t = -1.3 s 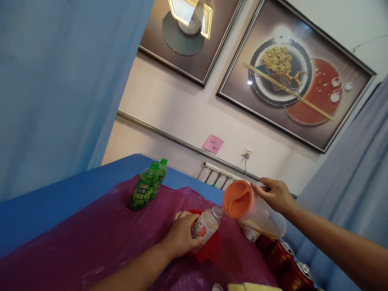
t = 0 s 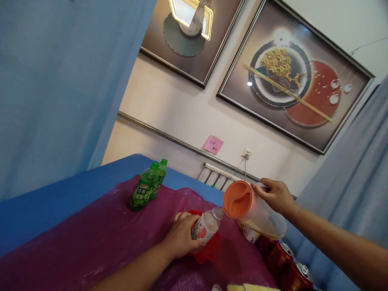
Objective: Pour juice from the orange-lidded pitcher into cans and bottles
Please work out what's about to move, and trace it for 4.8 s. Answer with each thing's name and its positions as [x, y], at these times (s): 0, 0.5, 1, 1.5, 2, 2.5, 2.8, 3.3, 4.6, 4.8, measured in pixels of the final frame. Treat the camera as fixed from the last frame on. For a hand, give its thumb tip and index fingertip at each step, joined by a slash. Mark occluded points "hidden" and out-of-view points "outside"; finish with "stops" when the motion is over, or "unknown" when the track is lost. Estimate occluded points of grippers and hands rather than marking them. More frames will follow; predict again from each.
orange-lidded clear pitcher: [255, 211] [254, 212] [255, 212] [255, 212] [255, 212] [254, 213] [254, 214] [251, 224] stops
clear bottle with grapefruit label: [206, 228] [206, 229] [206, 228] [207, 228] [206, 228] [206, 229] [206, 228] [204, 227] [202, 218] [202, 218]
left hand: [203, 246]/[202, 225] [204, 247]/[202, 225] [203, 246]/[202, 226] [203, 246]/[203, 227] [203, 247]/[203, 227] [203, 247]/[203, 227] [203, 247]/[202, 227] [200, 241]/[200, 218] [202, 227]/[198, 209] [202, 228]/[199, 210]
right hand: [251, 186]/[269, 194] [251, 186]/[269, 195] [252, 186]/[269, 194] [251, 186]/[269, 195] [251, 187]/[269, 195] [252, 187]/[269, 197] [252, 188]/[269, 197] [267, 195]/[273, 211] outside/[217, 280] outside/[209, 285]

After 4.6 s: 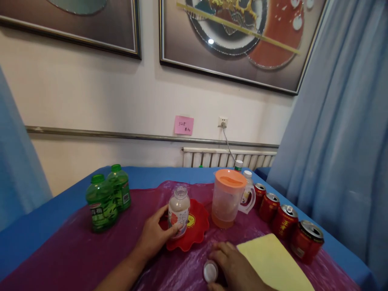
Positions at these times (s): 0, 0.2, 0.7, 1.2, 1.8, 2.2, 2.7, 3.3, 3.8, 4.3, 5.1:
clear bottle with grapefruit label: [178, 213] [178, 214] [176, 215] [182, 219] stops
white bottle cap: [210, 271] [209, 272] [198, 182] [192, 197] [189, 201] stops
left hand: [179, 223]/[174, 205] [178, 225]/[174, 207] [176, 227]/[172, 206] [181, 235]/[179, 208] stops
right hand: [214, 287]/[208, 263] [211, 290]/[204, 268] [198, 180]/[197, 178] [189, 202]/[195, 197] [185, 207]/[190, 198] [195, 203]/[192, 193] [190, 207]/[193, 193] [189, 207]/[193, 193] [193, 207]/[191, 193] stops

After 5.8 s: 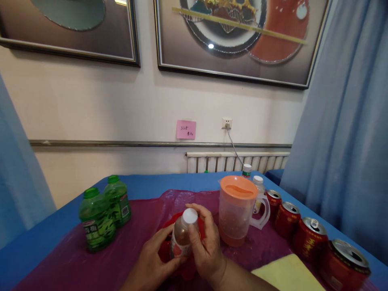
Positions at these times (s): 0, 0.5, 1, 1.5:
clear bottle with grapefruit label: [182, 238] [183, 238] [188, 244] [305, 254]
white bottle cap: [190, 216] [189, 218] [192, 214] [304, 211]
left hand: [186, 254]/[182, 223] [186, 255]/[182, 224] [182, 260]/[179, 222] [179, 240]/[180, 223]
right hand: [192, 229]/[194, 209] [186, 230]/[192, 207] [185, 227]/[190, 211] [296, 212]/[294, 207]

